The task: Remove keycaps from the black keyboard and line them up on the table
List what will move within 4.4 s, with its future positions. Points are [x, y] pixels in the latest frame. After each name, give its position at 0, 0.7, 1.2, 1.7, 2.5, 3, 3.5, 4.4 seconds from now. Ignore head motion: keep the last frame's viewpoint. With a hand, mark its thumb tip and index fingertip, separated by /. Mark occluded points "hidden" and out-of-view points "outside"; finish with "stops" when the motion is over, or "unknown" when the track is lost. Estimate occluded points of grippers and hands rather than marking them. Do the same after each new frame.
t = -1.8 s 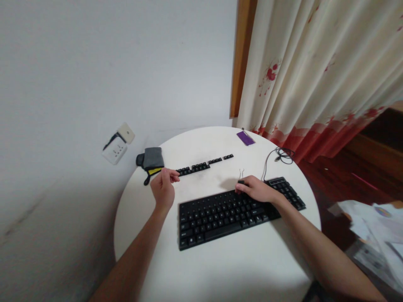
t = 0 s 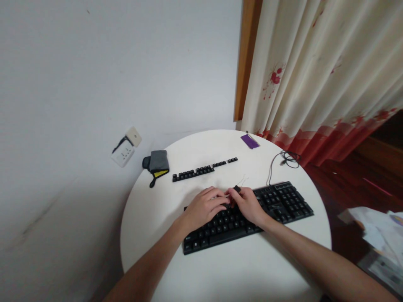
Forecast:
wire keycap puller: [237, 189] [235, 195] [228, 166] [223, 167] [221, 167] [221, 166] [252, 158] [255, 187]
black keycap: hidden [220, 197] [220, 170] [216, 169] stops
left hand: [226, 207]/[231, 205] [221, 200]/[220, 196] [188, 176]/[194, 180] [186, 176]/[193, 181] [188, 177]/[194, 183] stops
right hand: [227, 189]/[226, 200] [224, 201]/[222, 198] [222, 172]/[222, 170] [220, 172]/[220, 171] [219, 172]/[219, 171] [219, 172]/[219, 171] [246, 158]/[240, 164] [250, 195]/[246, 198]

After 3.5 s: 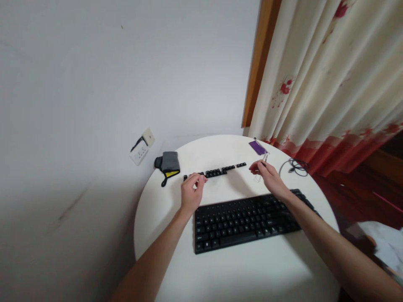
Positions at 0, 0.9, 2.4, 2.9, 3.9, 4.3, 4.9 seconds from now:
wire keycap puller: [263, 163] [267, 191] [249, 193] [249, 193] [254, 190] [246, 201] [237, 177]
black keycap: hidden hidden hidden [236, 199] [233, 198] [233, 201] [216, 183]
left hand: [203, 177]/[207, 184] [204, 178]/[208, 184] [234, 205]/[234, 196] [234, 203]/[236, 199] [234, 203]/[233, 197] [236, 208]/[232, 196] [203, 176]/[207, 175]
right hand: [258, 163]/[251, 169] [262, 199]/[257, 202] [243, 194]/[237, 199] [243, 193]/[235, 196] [249, 189]/[242, 190] [236, 206]/[232, 201] [233, 180]/[230, 180]

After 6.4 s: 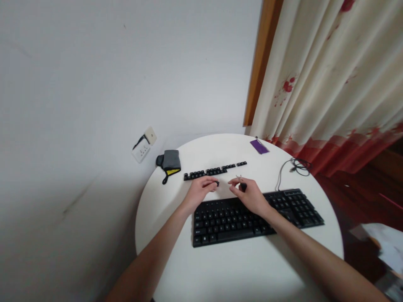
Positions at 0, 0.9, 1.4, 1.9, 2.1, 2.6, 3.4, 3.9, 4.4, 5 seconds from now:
wire keycap puller: [242, 185] [242, 192] [242, 193] [243, 194] [243, 193] [241, 172] [238, 171] [234, 168] [233, 168] [275, 163]
black keycap: [217, 183] [227, 189] [228, 190] [227, 193] [228, 189] [234, 174] [233, 174] [229, 171] stops
left hand: [217, 184]/[218, 181] [227, 191]/[228, 188] [226, 190]/[229, 189] [227, 192]/[227, 186] [227, 193]/[226, 188] [209, 175]/[213, 180] stops
right hand: [231, 187]/[229, 185] [227, 192]/[229, 192] [228, 194]/[227, 191] [231, 194]/[225, 190] [230, 194]/[228, 188] [235, 176]/[234, 175] [235, 176]/[236, 175] [232, 173]/[233, 172] [232, 173]/[232, 172] [269, 158]/[259, 166]

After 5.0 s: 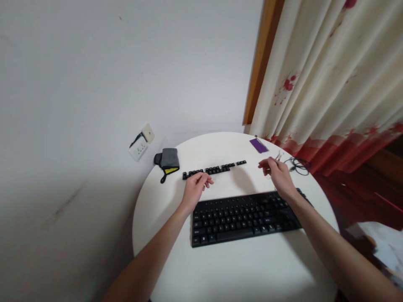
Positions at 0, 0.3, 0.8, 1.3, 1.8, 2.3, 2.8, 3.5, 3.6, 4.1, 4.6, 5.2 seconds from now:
wire keycap puller: [275, 163] [284, 181] [279, 187] [276, 191] [275, 194] [274, 191] [267, 192] [280, 187] [280, 187] [257, 202] [255, 208] [252, 199]
wide black keycap: hidden hidden hidden hidden hidden hidden hidden [268, 194] [267, 193] [240, 202] [236, 203] [239, 198]
left hand: [207, 174]/[211, 180] [212, 177]/[214, 183] [219, 182]/[219, 187] [219, 183]/[220, 189] [220, 183]/[221, 189] [221, 184]/[221, 189] [220, 184]/[221, 189] [219, 183]/[220, 189] [219, 184]/[220, 189] [238, 205]/[241, 193] [241, 210]/[242, 200] [235, 198]/[239, 197]
right hand: [268, 157]/[259, 165] [282, 173]/[270, 178] [277, 178]/[274, 187] [275, 182]/[272, 192] [275, 190]/[271, 196] [269, 189]/[268, 199] [262, 192]/[264, 199] [274, 181]/[272, 190] [274, 179]/[272, 189] [250, 202]/[244, 202] [245, 205]/[239, 206] [252, 190]/[247, 199]

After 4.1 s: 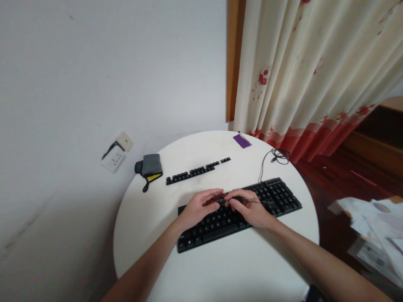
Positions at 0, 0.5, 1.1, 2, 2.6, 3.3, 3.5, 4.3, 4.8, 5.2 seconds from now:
wire keycap puller: [238, 199] [237, 205] [234, 196] [229, 169] [225, 166] stops
wide black keycap: [222, 201] [218, 203] [221, 197] [222, 172] [221, 169] [220, 168] [223, 170] [223, 169] [219, 168] [219, 168]
left hand: [220, 205]/[223, 192] [223, 209]/[225, 198] [217, 197]/[221, 196] [190, 179]/[198, 181] [187, 178]/[194, 183] [186, 177]/[192, 183] stops
right hand: [231, 200]/[226, 201] [226, 204]/[221, 205] [233, 188]/[230, 196] [225, 175]/[226, 173] [223, 172]/[226, 170] [223, 169]/[222, 168] [224, 172]/[223, 169] [224, 165]/[223, 167] [222, 169]/[219, 168] [223, 169]/[225, 169]

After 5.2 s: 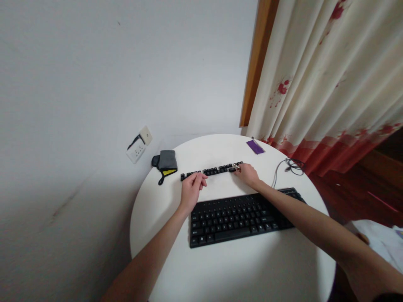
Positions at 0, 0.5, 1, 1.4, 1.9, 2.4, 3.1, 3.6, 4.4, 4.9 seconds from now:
wire keycap puller: [237, 169] [235, 166] [234, 162] [232, 161] [232, 161] [264, 152] [243, 163] [237, 163] [234, 159] [233, 159]
left hand: [202, 174]/[207, 179] [203, 174]/[207, 179] [201, 174]/[206, 179] [201, 174]/[206, 179] [201, 173]/[206, 179] [191, 169]/[196, 173] [180, 170]/[185, 174] [184, 170]/[188, 174] [183, 171]/[188, 176] [183, 171]/[188, 177]
right hand: [236, 172]/[238, 172] [234, 171]/[235, 172] [235, 162]/[233, 163] [233, 162]/[232, 165] [234, 163]/[232, 165] [259, 153]/[254, 150] [238, 168]/[242, 166] [235, 166]/[240, 166] [236, 167]/[234, 163] [236, 167]/[233, 162]

